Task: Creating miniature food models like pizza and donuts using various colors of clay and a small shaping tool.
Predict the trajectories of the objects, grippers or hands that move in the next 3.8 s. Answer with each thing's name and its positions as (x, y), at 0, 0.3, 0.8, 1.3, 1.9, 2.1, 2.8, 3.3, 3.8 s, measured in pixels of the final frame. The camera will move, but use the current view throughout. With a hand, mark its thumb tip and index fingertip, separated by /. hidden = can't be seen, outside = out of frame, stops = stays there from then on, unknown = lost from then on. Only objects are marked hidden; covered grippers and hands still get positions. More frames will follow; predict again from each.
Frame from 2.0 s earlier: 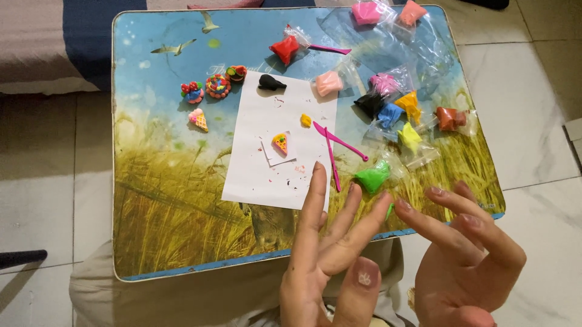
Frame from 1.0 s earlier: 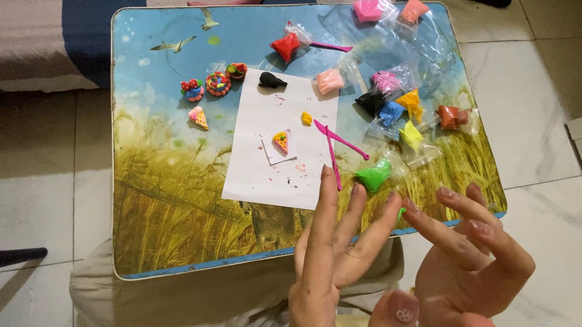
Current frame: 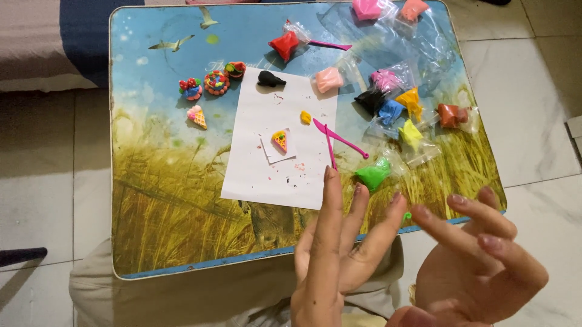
small green clay piece: (407, 216) (410, 216) (409, 219) (409, 222) (407, 225) (409, 227) (404, 234) (379, 222) (382, 226)
left hand: (399, 267)/(394, 201) (429, 292)/(371, 190) (418, 279)/(382, 195) (414, 279)/(373, 191) (403, 277)/(371, 192) (403, 288)/(346, 183) (343, 255)/(345, 180) (310, 181)/(369, 176) (386, 245)/(384, 207)
right hand: (407, 313)/(484, 248) (414, 310)/(491, 240) (416, 316)/(481, 246) (418, 319)/(483, 253) (421, 312)/(486, 263) (419, 306)/(487, 266) (476, 320)/(491, 279) (413, 237)/(428, 210) (367, 242)/(390, 215)

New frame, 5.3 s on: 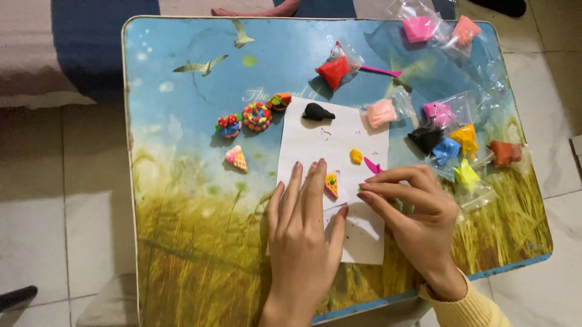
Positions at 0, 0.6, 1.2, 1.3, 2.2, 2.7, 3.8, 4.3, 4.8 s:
small green clay piece: (360, 192) (334, 174) stops
right hand: (362, 199)/(364, 188) (342, 187)/(342, 173) stops

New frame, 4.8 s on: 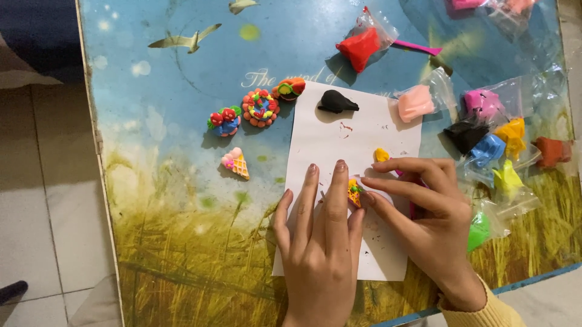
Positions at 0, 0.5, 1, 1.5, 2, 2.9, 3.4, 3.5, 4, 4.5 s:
small green clay piece: (361, 190) (358, 190) (359, 189) (378, 205) (387, 210) (379, 210) stops
miniature clay pizza slice: (354, 192) (354, 192) (354, 192) (368, 204) (375, 210) (374, 210) (373, 209) stops
left hand: (361, 218)/(343, 173) (362, 219)/(344, 174) (365, 218)/(344, 180) (378, 229)/(340, 188) (386, 238)/(343, 189) (383, 236)/(346, 186) (382, 237)/(346, 183) (382, 236)/(347, 184) (382, 237)/(340, 180) (380, 235)/(344, 184)
right hand: (364, 200)/(364, 182) (365, 197)/(364, 183) (384, 188)/(388, 169) (432, 208)/(436, 186) (384, 230)/(392, 207) (386, 222)/(383, 209) (385, 219)/(380, 206) (383, 219)/(378, 205) (385, 219)/(380, 205) (378, 222)/(378, 206)

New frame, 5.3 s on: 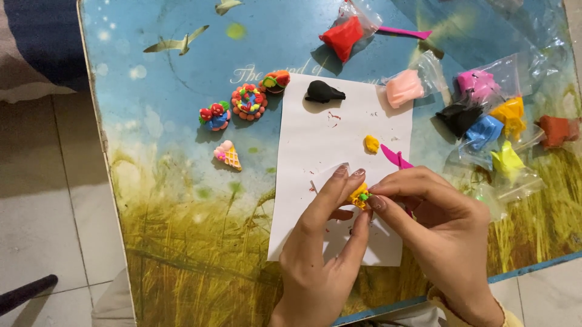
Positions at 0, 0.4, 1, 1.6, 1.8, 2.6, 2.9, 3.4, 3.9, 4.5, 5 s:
small green clay piece: (368, 196) (383, 194) (416, 212) hidden hidden outside outside hidden hidden hidden hidden
miniature clay pizza slice: (360, 196) (345, 188) (343, 189) (365, 228) (375, 244) stops
left hand: (369, 217)/(340, 175) (358, 213)/(323, 161) (354, 204)/(330, 160) outside/(521, 285) outside unknown
right hand: (373, 209)/(373, 197) (389, 204)/(384, 199) (478, 197)/(423, 215) outside unknown

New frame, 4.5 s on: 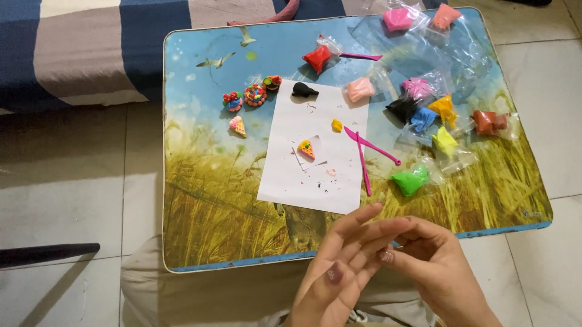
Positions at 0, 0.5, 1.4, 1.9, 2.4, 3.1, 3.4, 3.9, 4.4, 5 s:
left hand: (344, 261)/(379, 206) (343, 241)/(360, 210) (379, 256)/(375, 215) (362, 244)/(374, 212) (358, 240)/(371, 210) (361, 241)/(363, 206) (376, 255)/(365, 210) (368, 237)/(351, 200) (374, 237)/(348, 192) (376, 251)/(354, 200)
right hand: (385, 259)/(383, 235) (384, 242)/(394, 230) (382, 247)/(384, 230) (387, 250)/(392, 236) (386, 252)/(391, 229) (382, 247)/(387, 235) (381, 248)/(390, 220) (379, 251)/(393, 218) (379, 244)/(377, 223) (383, 245)/(384, 237)

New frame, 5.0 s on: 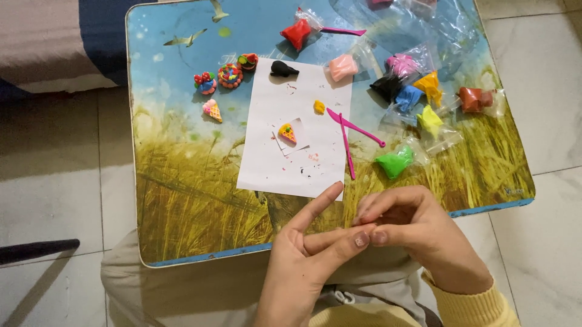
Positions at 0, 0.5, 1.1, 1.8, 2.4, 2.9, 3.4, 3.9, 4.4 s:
small green clay piece: hidden (361, 194) hidden hidden hidden hidden (376, 198) (381, 196) (386, 194)
left hand: (361, 244)/(338, 189) (284, 215)/(320, 174) (279, 228)/(307, 174) (277, 238)/(301, 170) (288, 248)/(306, 171) (306, 263)/(312, 172) (302, 291)/(310, 172) (360, 322)/(323, 179) (370, 287)/(337, 183)
right hand: (369, 236)/(370, 227) (392, 250)/(416, 229) (366, 273)/(377, 219) (365, 283)/(374, 215) (390, 288)/(391, 216) (410, 292)/(373, 194) (500, 266)/(468, 173) (464, 277)/(443, 178) (473, 283)/(444, 182)

